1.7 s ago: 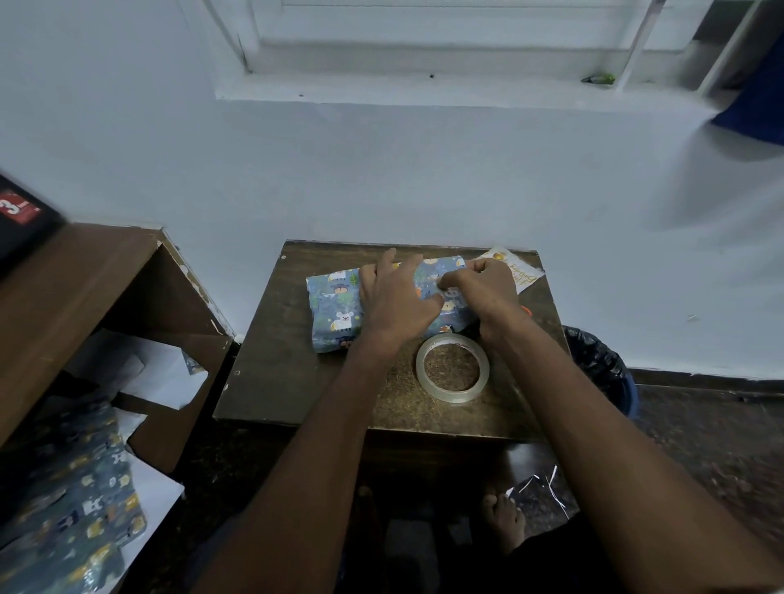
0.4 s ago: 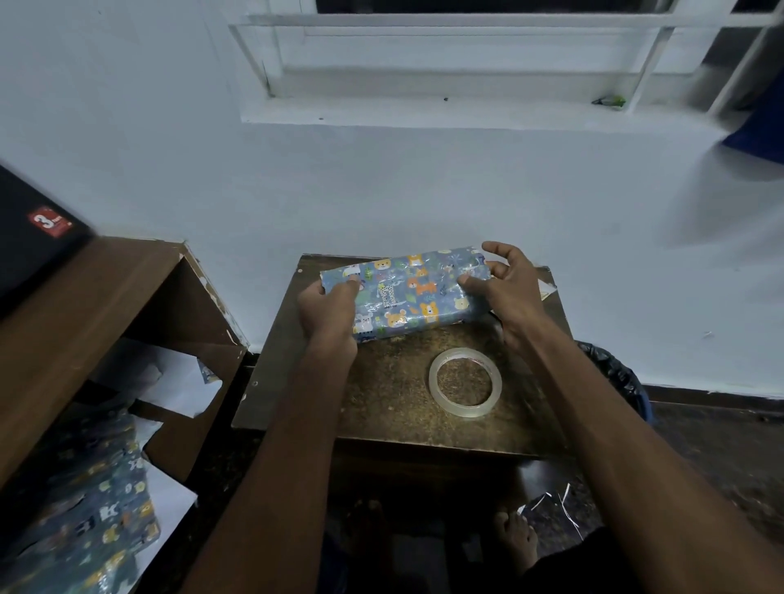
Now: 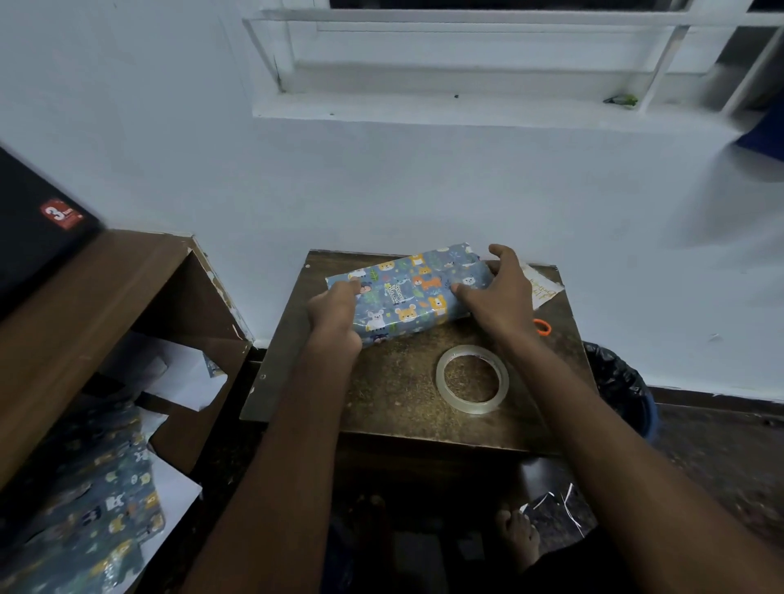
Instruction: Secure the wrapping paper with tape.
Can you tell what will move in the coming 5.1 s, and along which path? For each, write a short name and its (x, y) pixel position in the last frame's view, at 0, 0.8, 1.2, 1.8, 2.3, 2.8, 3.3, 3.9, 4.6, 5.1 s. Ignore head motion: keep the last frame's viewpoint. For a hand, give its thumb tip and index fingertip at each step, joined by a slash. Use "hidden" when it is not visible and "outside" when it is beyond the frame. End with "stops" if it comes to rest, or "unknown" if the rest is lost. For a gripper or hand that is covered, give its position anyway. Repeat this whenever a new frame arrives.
box wrapped in blue patterned paper: (410, 291) (425, 280) (438, 283) (433, 292) (438, 289) (443, 288) (439, 287) (433, 278) (421, 247) (431, 246)
left hand: (367, 287)/(362, 292) (379, 297)/(384, 301) (356, 263)/(350, 309) (394, 257)/(403, 249) (383, 252)/(402, 239) (408, 270)/(413, 249) (430, 284)/(431, 267) (417, 263)/(402, 245) (396, 290)/(379, 227) (410, 281)/(390, 226)
right hand: (452, 285)/(489, 245) (426, 291)/(475, 275) (463, 275)/(474, 266) (467, 264)/(440, 275) (478, 288)/(461, 263) (475, 272)/(460, 254) (468, 282)/(458, 269) (462, 290)/(458, 292) (450, 261)/(476, 209) (474, 245)/(486, 219)

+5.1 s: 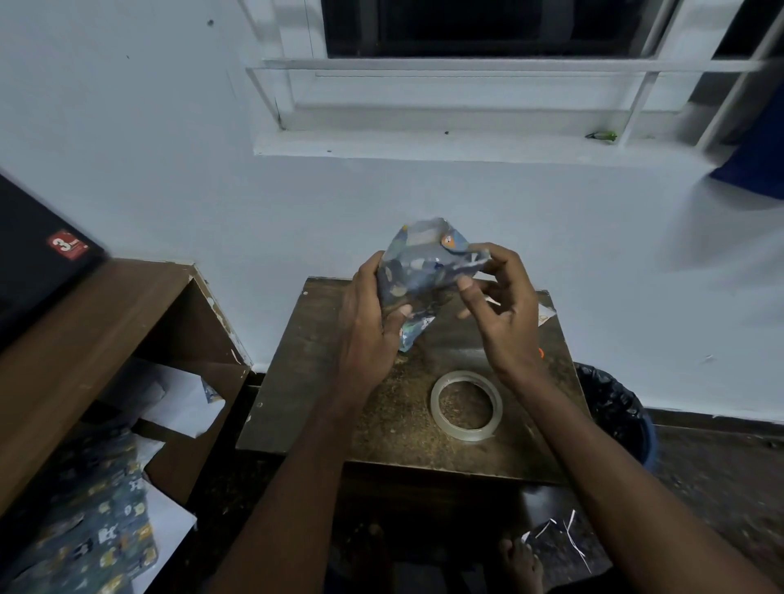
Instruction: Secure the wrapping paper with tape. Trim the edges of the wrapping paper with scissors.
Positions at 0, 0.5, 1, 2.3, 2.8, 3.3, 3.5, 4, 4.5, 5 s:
box wrapped in blue patterned paper: (424, 277) (422, 309) (423, 310) (428, 273) (381, 297) (408, 310) (409, 310) (397, 314) (389, 313) (382, 317)
orange-handled scissors: (540, 353) (540, 353) (540, 353) (540, 353) (540, 353) (540, 353) (540, 353) (540, 353) (528, 355) (515, 326)
left hand: (404, 310)/(384, 257) (413, 299)/(401, 289) (423, 312)/(399, 285) (413, 292)/(395, 240) (391, 331)/(428, 277) (405, 344)/(446, 300) (404, 343)/(442, 293) (399, 352)/(447, 303) (397, 351)/(439, 301) (397, 348)/(422, 296)
right hand: (463, 277)/(475, 252) (452, 287)/(435, 296) (445, 313)/(435, 293) (457, 301)/(459, 258) (511, 345)/(505, 335) (481, 333)/(482, 312) (497, 313)/(484, 317) (525, 360)/(529, 356) (512, 354)/(527, 343) (502, 337)/(499, 323)

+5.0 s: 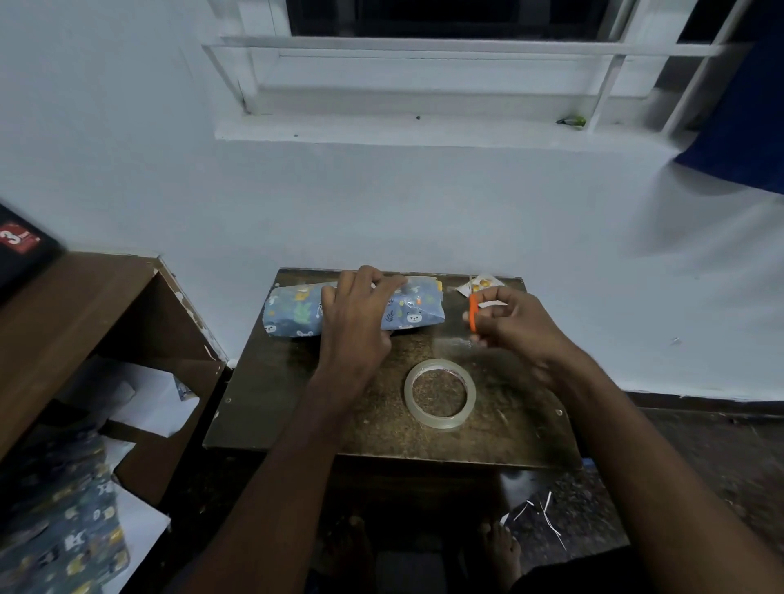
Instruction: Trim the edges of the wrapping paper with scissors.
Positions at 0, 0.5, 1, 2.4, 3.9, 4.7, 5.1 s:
box wrapped in blue patterned paper: (354, 306) (359, 313) (356, 322) (348, 315) (337, 303) (334, 306) (332, 308)
orange-handled scissors: (473, 307) (465, 290) (458, 294) (454, 292) (427, 314) (424, 313) (420, 320)
left hand: (370, 337)/(395, 284) (413, 342)/(398, 281) (414, 353)/(383, 260) (398, 323)/(393, 284) (405, 317)/(397, 274) (405, 323)/(402, 284) (404, 321)/(402, 288)
right hand: (474, 324)/(471, 310) (444, 304)/(447, 300) (437, 308)/(438, 299) (440, 304)/(437, 297) (423, 322)/(424, 321) (422, 321)/(423, 323) (417, 330)/(418, 328)

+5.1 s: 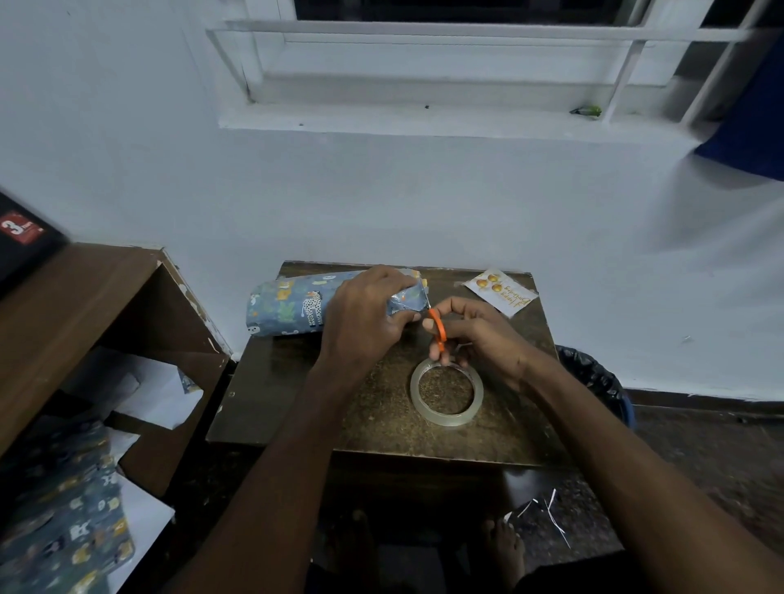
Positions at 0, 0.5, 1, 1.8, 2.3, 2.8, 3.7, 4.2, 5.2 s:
box wrapped in blue patterned paper: (337, 303) (337, 306) (334, 304) (332, 311) (332, 311) (333, 312) (336, 316) (339, 318) (341, 320)
left hand: (411, 317)/(409, 283) (412, 316)/(412, 299) (411, 316)/(411, 303) (394, 300)/(403, 301) (394, 301)/(400, 304) (395, 306)/(402, 310) (397, 318)/(404, 318) (396, 321)/(405, 321) (400, 319)/(399, 323)

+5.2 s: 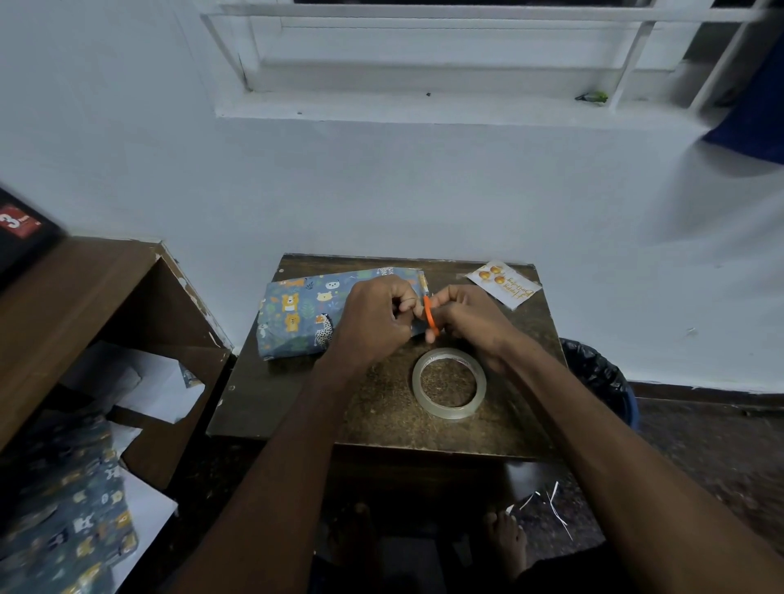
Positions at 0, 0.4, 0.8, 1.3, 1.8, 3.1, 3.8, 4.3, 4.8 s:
orange-handled scissors: (428, 307) (431, 303) (432, 301) (431, 299) (432, 298) (427, 297) (425, 294) (425, 294) (449, 279)
left hand: (401, 311)/(400, 315) (406, 313)/(401, 317) (415, 312)/(399, 317) (403, 311)/(396, 318) (402, 315)/(394, 319) (401, 313)/(396, 322) (405, 320)/(397, 323) (406, 321)/(395, 325) (420, 308)/(398, 272)
right hand: (429, 320)/(423, 319) (427, 314)/(421, 319) (429, 311)/(421, 315) (426, 306)/(418, 310) (427, 306)/(422, 308) (427, 305)/(423, 311) (423, 302)/(422, 303) (421, 302)/(416, 300) (446, 285)/(435, 282)

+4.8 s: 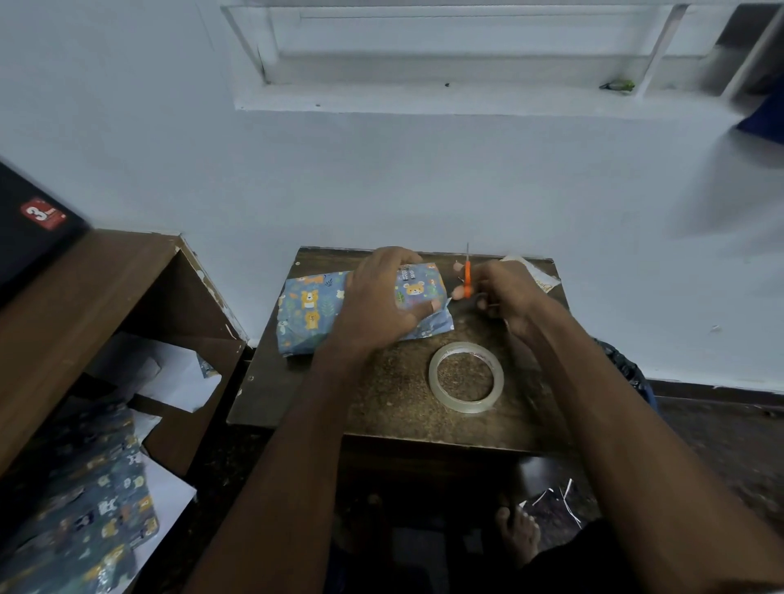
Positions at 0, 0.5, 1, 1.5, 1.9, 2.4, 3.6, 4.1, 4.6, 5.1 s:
orange-handled scissors: (467, 273) (468, 262) (469, 273) (473, 274) (477, 280) (466, 313) (459, 318) (460, 320) (466, 310) (474, 276)
left hand: (438, 302)/(416, 266) (420, 342)/(395, 249) (420, 340)/(393, 246) (444, 325)/(431, 280) (449, 319)/(440, 304) (437, 301)/(436, 298) (431, 309)/(434, 311) (431, 312)/(433, 311) (430, 305)/(436, 304) (418, 330)/(389, 251)
right hand: (464, 279)/(452, 276) (461, 251)/(453, 262) (459, 270)/(456, 282) (458, 289)/(458, 282) (461, 298)/(460, 291) (456, 333)/(465, 327) (449, 325)/(451, 339) (447, 325)/(448, 337) (462, 323)/(462, 328) (458, 282)/(459, 289)

